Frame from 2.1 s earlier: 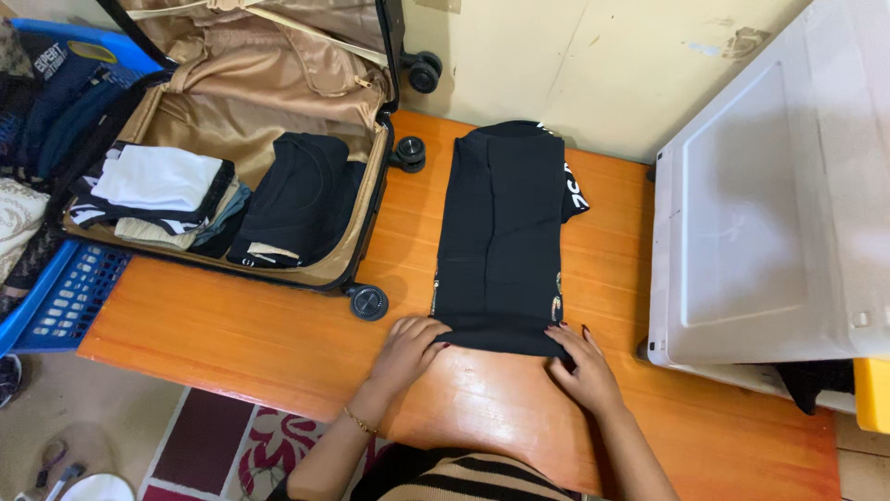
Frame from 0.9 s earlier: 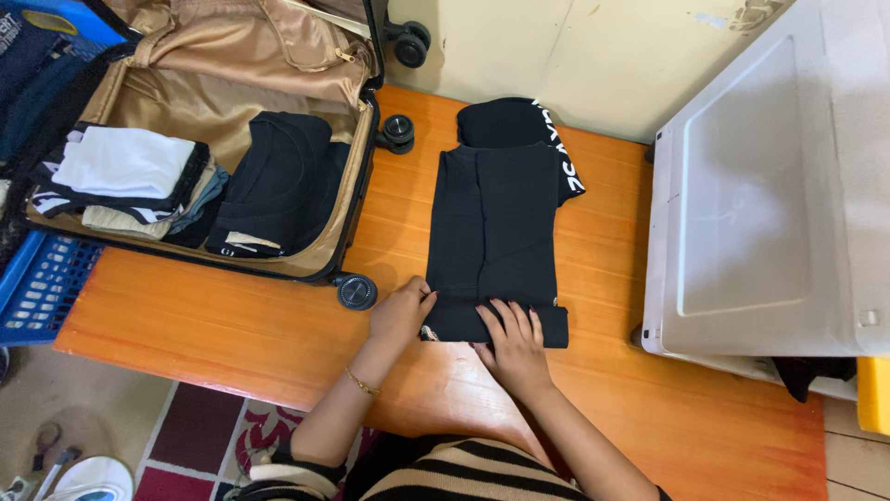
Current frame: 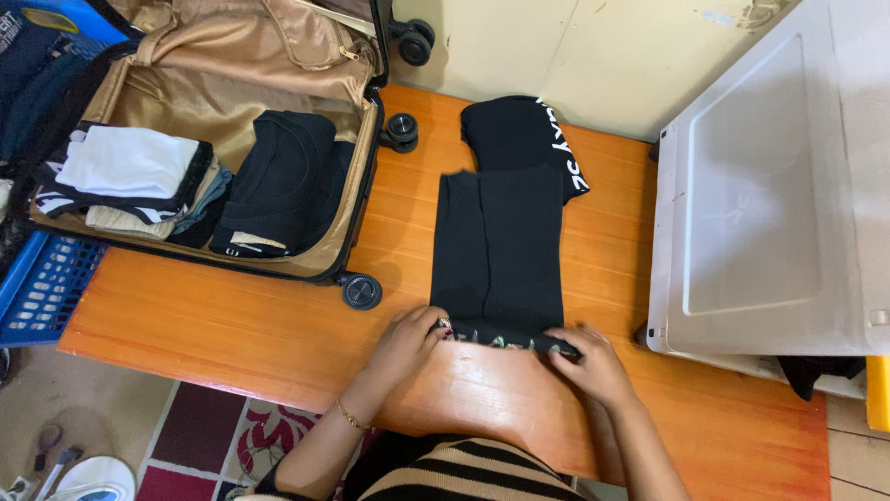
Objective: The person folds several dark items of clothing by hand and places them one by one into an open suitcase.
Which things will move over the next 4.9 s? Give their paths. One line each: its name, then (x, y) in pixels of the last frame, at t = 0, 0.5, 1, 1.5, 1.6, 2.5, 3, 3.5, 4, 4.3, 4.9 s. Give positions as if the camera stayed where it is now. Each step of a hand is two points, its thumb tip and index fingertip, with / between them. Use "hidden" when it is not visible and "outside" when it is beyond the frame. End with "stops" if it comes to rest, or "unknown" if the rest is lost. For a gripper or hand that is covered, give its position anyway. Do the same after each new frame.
black T-shirt with colorful print: (498, 262) (499, 268) (494, 273) (498, 286) (497, 282) (503, 297) (502, 311) (501, 308) (499, 309) (497, 305) (450, 311)
left hand: (443, 335)/(444, 322) (443, 298)/(435, 299) (442, 333)/(433, 306) (440, 322)/(440, 323) (438, 298)/(437, 299) (445, 304)/(440, 290) (450, 301)/(443, 303) (437, 269)/(433, 272) (468, 302)/(459, 271) (486, 302)/(462, 261) (431, 305)/(438, 291)
right hand: (554, 353)/(552, 330) (514, 340)/(504, 305) (489, 352)/(486, 307) (515, 346)/(494, 312) (517, 330)/(500, 309) (496, 352)/(506, 302) (512, 329)/(502, 299) (489, 338)/(502, 281) (506, 309)/(506, 289) (520, 304)/(490, 303) (477, 314)/(475, 280)

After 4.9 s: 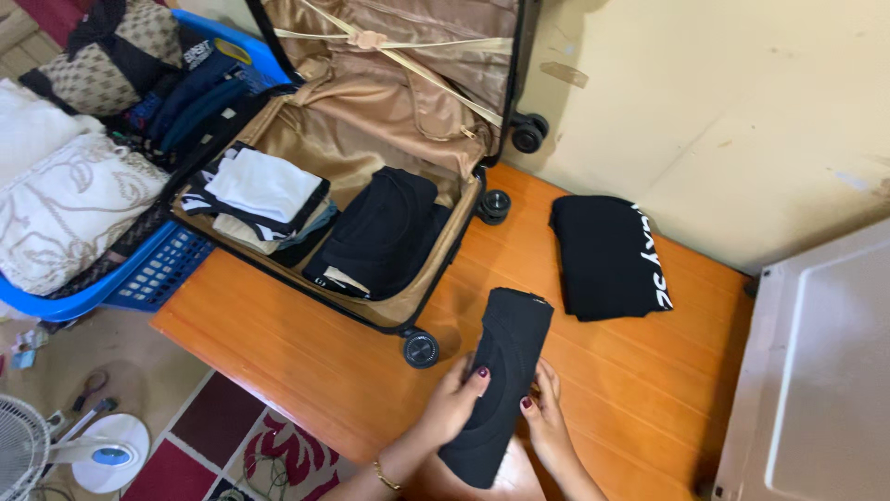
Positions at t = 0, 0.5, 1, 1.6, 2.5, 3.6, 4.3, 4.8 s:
black T-shirt with colorful print: (501, 385) (312, 184) (332, 188) (334, 208) stops
black T-shirt with white lettering: (608, 257) (608, 257) (608, 257) (608, 257) (616, 256) (568, 408) (573, 368) (584, 355)
left hand: (483, 372)/(491, 359) (317, 191)/(282, 178) (354, 200)/(311, 184) (336, 222)/(330, 188) (474, 337)/(495, 310) (524, 439)/(522, 397) (544, 363)/(548, 334) (563, 326)/(551, 293)
right hand: (526, 396)/(530, 359) (498, 394)/(517, 364) (504, 396)/(518, 372) (504, 394)/(516, 371) (571, 316)/(595, 290) (684, 476)/(676, 461) (600, 407)/(618, 397) (642, 461)/(641, 466)

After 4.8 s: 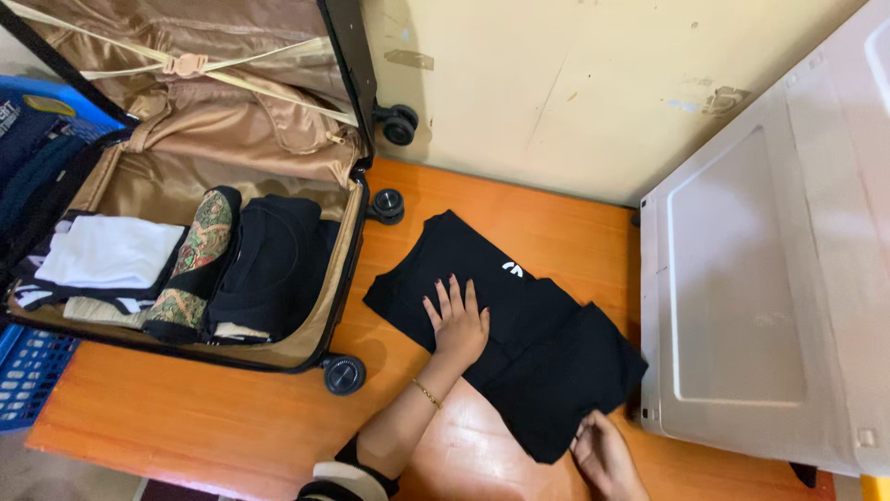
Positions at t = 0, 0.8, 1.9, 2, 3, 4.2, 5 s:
black T-shirt with white lettering: (506, 334) (478, 275) (474, 294) (475, 293) (478, 313) (475, 365) (483, 341)
left hand: (485, 310)/(467, 282) (468, 226)/(468, 210) (432, 376)/(407, 344) (427, 384)/(404, 351) (443, 383)/(428, 355) (407, 450)/(420, 440) (461, 369)/(458, 347)
right hand: (585, 412)/(586, 416) (552, 357)/(568, 340) (544, 399)/(538, 384) (548, 413)/(541, 398) (546, 454)/(525, 436) outside/(547, 485) (497, 397)/(497, 379)

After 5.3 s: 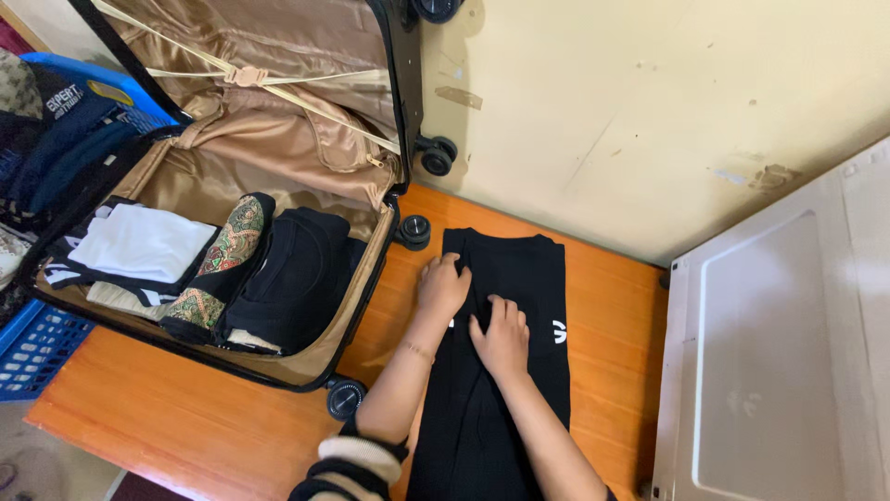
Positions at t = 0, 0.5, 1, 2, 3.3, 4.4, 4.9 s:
black T-shirt with white lettering: (498, 369) (497, 364) (493, 367) (508, 371) (521, 349) stops
left hand: (466, 265)/(456, 254) (486, 240)/(480, 246) (469, 233)/(466, 231) (488, 418)/(476, 370) (446, 448)/(463, 439) (441, 455)/(449, 438) (452, 448)/(455, 430)
right hand: (476, 318)/(492, 298) (516, 315)/(516, 305) (484, 322)/(480, 313) (507, 435)/(518, 397) outside/(550, 485) outside/(487, 464) (513, 456)/(514, 442)

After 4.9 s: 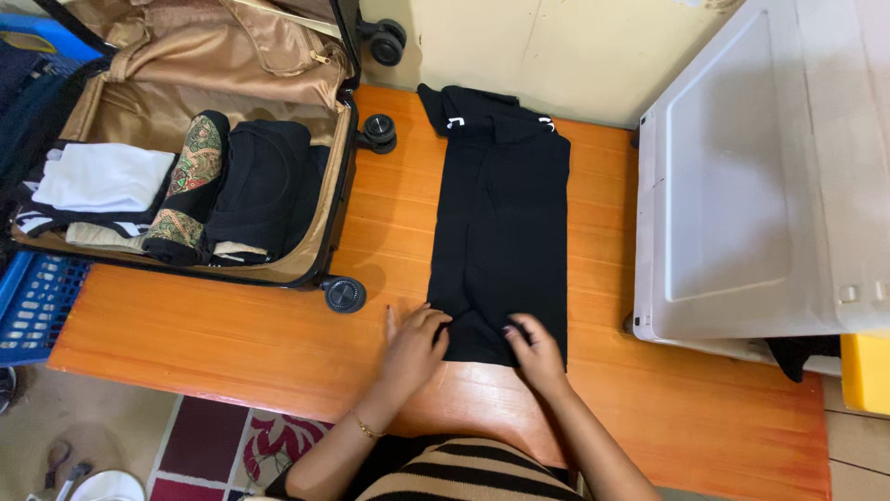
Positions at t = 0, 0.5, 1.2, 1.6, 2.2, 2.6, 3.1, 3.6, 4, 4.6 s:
left hand: (445, 332)/(446, 318) (510, 360)/(511, 347) (441, 368)/(466, 354) (432, 343)/(462, 328) (447, 311)/(441, 309) (447, 312)/(433, 293) (486, 347)/(498, 311) (486, 302)/(478, 285) (492, 300)/(489, 286) (490, 324)/(495, 285)
right hand: (506, 334)/(506, 323) (558, 324)/(559, 307) (515, 365)/(510, 348) (575, 354)/(555, 335) (567, 329)/(565, 331) (554, 324)/(555, 318) (559, 369)/(556, 358) (559, 311)/(573, 293) (530, 301)/(534, 278) (511, 318)/(517, 286)

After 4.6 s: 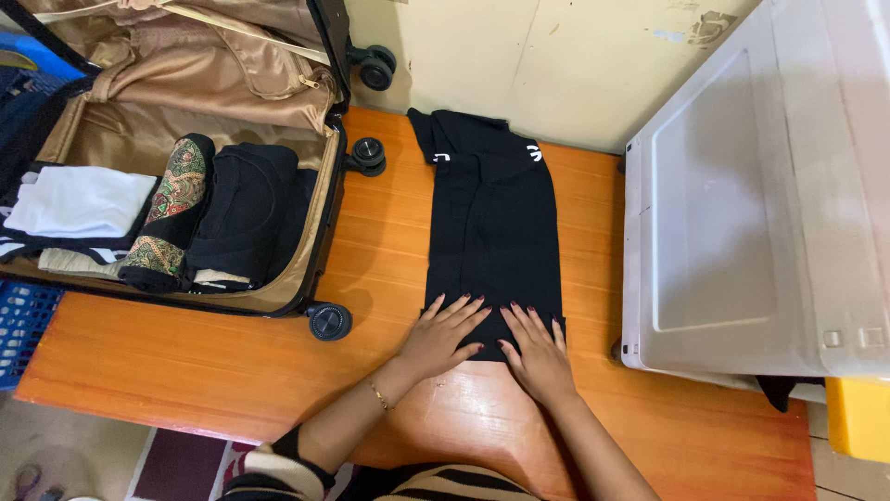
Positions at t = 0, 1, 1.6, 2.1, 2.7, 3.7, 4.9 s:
black T-shirt with white lettering: (494, 241) (482, 259) (481, 252) (478, 249) (482, 247) (480, 263) (482, 263)
left hand: (481, 350)/(487, 309) (428, 361)/(427, 355) (426, 317)/(419, 325) (461, 337)/(449, 306) (448, 371)/(445, 320) (411, 333)/(405, 335) (416, 324)/(409, 303)
right hand: (502, 343)/(508, 310) (552, 382)/(556, 376) (551, 343)/(558, 350) (527, 338)/(539, 318) (523, 364)/(538, 321) (544, 352)/(553, 357) (533, 345)/(548, 326)

